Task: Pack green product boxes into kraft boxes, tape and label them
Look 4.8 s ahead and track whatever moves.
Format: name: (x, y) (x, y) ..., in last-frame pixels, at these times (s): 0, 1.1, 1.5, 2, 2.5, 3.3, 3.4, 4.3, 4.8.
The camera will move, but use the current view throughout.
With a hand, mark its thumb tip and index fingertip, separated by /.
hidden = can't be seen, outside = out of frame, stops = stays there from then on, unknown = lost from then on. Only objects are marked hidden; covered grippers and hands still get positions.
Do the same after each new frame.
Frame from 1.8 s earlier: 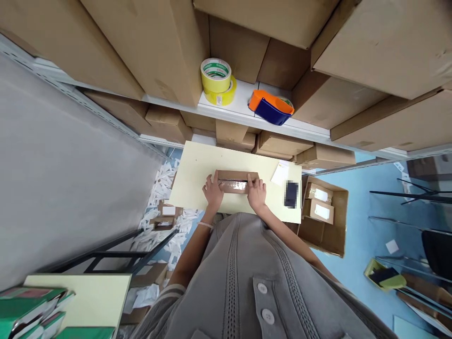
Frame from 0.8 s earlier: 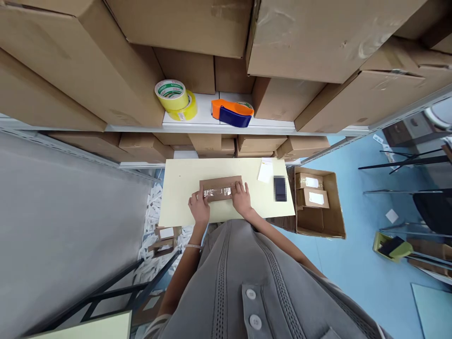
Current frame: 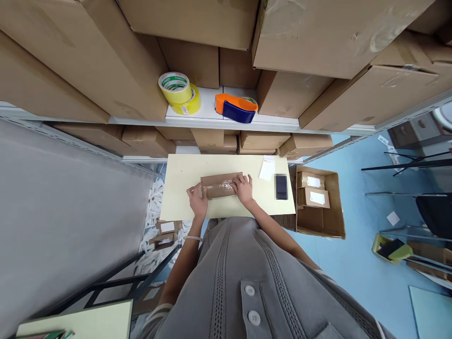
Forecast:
orange and blue tape dispenser: (237, 108) (237, 108) (237, 108) (234, 109) (237, 116) (242, 178) (241, 178) (240, 180) (239, 181)
left hand: (205, 189)/(201, 184) (205, 188)/(202, 180) (226, 195)/(225, 180) (222, 194)/(225, 180) (223, 195)/(224, 180) (228, 193)/(225, 179) (224, 184)/(225, 177) (227, 180)/(226, 178) (221, 177)/(224, 178)
right hand: (232, 184)/(233, 183) (232, 184)/(243, 175) (234, 184)/(243, 174) (239, 110)/(241, 104) (249, 115)/(250, 127) (245, 165)/(251, 176) (244, 165)/(251, 176) (241, 167)/(249, 177) (239, 168)/(248, 178)

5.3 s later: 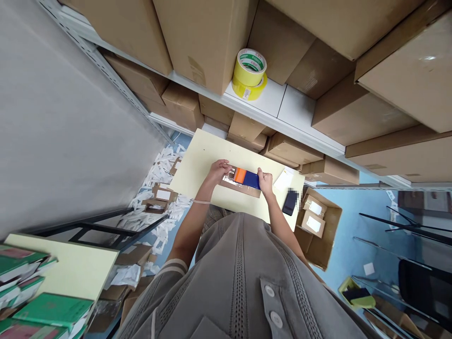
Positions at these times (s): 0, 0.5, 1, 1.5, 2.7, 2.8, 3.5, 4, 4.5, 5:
small taped kraft box: (239, 183) (239, 183) (238, 182) (237, 182) (246, 182) (247, 182) (251, 182) stops
orange and blue tape dispenser: (246, 178) (236, 175) (238, 174) (236, 175) (268, 185) (278, 189) (265, 190) (263, 190) (272, 187) (284, 183)
left hand: (232, 169)/(228, 163) (220, 170)/(216, 167) (221, 172)/(219, 168) (222, 166)/(226, 163) (230, 165)/(232, 166) stops
right hand: (259, 168)/(264, 182) (247, 165)/(250, 180) (247, 164)/(248, 179) (247, 165)/(247, 180) (282, 175)/(281, 187) (292, 179)/(290, 191) (280, 183)/(279, 189) (278, 184)/(277, 186) unknown

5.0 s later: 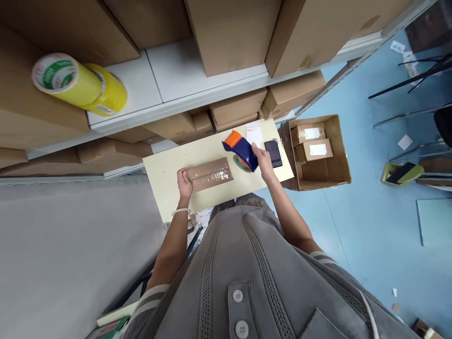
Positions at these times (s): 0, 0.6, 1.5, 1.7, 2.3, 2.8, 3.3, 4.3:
small taped kraft box: (210, 174) (209, 174) (210, 174) (209, 174) (209, 173) (210, 175) (212, 179) (219, 178)
orange and blue tape dispenser: (241, 151) (148, 80) (153, 79) stops
left hand: (184, 172)/(188, 170) (183, 172)/(188, 170) (183, 171)/(183, 169) (187, 171)/(183, 168) (185, 171)/(186, 168) (187, 172)/(185, 174) (179, 182)/(195, 177) (197, 181)/(198, 178)
right hand: (253, 145)/(256, 159) (146, 87)/(156, 79) (218, 163)/(227, 154) (218, 161)/(226, 153) unknown

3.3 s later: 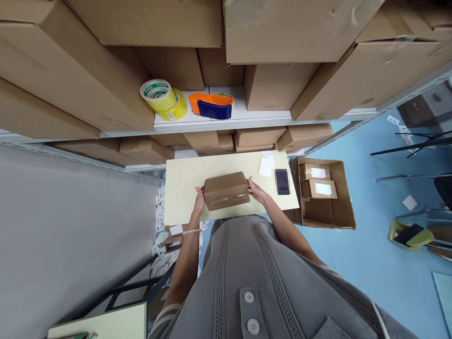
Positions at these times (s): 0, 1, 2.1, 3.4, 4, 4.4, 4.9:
small taped kraft box: (226, 190) (231, 194) (232, 187) (231, 188) (228, 184) (242, 184) (240, 187)
left hand: (197, 187)/(210, 186) (211, 190)/(211, 188) (216, 184)/(213, 182) (216, 184)/(215, 181) (243, 181)/(226, 171) (260, 188)/(248, 173) (227, 180)/(223, 180)
right hand: (247, 177)/(240, 180) (248, 183)/(248, 187) (248, 179)/(249, 180) (249, 179)/(249, 178) (249, 179)/(246, 184) (260, 184)/(258, 185) (258, 181)/(255, 180)

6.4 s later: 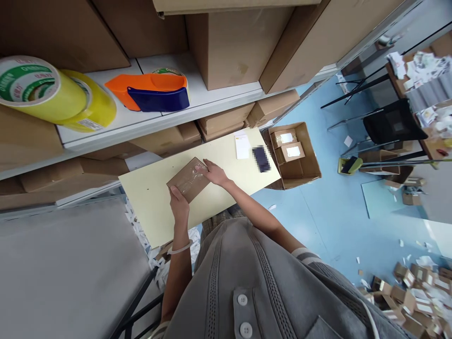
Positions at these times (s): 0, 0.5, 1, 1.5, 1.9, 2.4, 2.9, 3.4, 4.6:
white shipping label: (242, 146) (242, 146) (243, 143) (244, 146) (246, 151) (249, 164) (243, 174) hidden (240, 185)
left hand: (173, 186)/(175, 182) (232, 171)/(229, 158) (251, 156)/(247, 146) (246, 157)/(244, 159) (249, 163)/(244, 163) (250, 174)/(249, 173) (247, 180)/(240, 168) (245, 179)/(244, 168) (240, 178)/(238, 179)
right hand: (196, 167)/(201, 160) (237, 168)/(237, 164) (260, 174)/(257, 171) (259, 165)/(254, 165) (259, 153)/(251, 158) (254, 159)/(248, 157) (243, 170)/(236, 169) (245, 173)/(235, 167) (244, 171)/(242, 175)

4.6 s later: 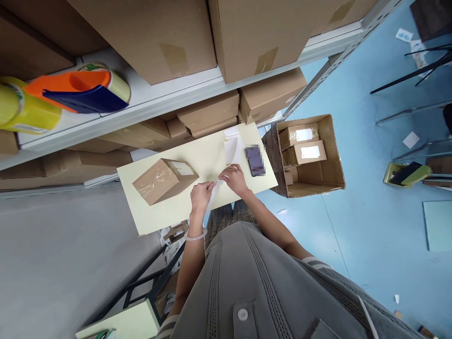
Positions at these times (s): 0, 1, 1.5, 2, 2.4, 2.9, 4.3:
white shipping label: (214, 191) (199, 197) (193, 195) (180, 176) (104, 165) (101, 192) (19, 248)
white paper slip: hidden (230, 171) (236, 149) (237, 144) stops
left hand: (214, 183)/(215, 184) (194, 184)/(197, 185) (189, 183)/(193, 184) (173, 172)/(180, 164) (132, 183)/(124, 163) (103, 204)/(98, 186) outside/(2, 244)
right hand: (221, 176)/(219, 180) (233, 163)/(230, 166) (234, 143)/(232, 136) (185, 175)/(184, 173) (106, 190)/(114, 173) (97, 196)/(111, 190) outside/(31, 233)

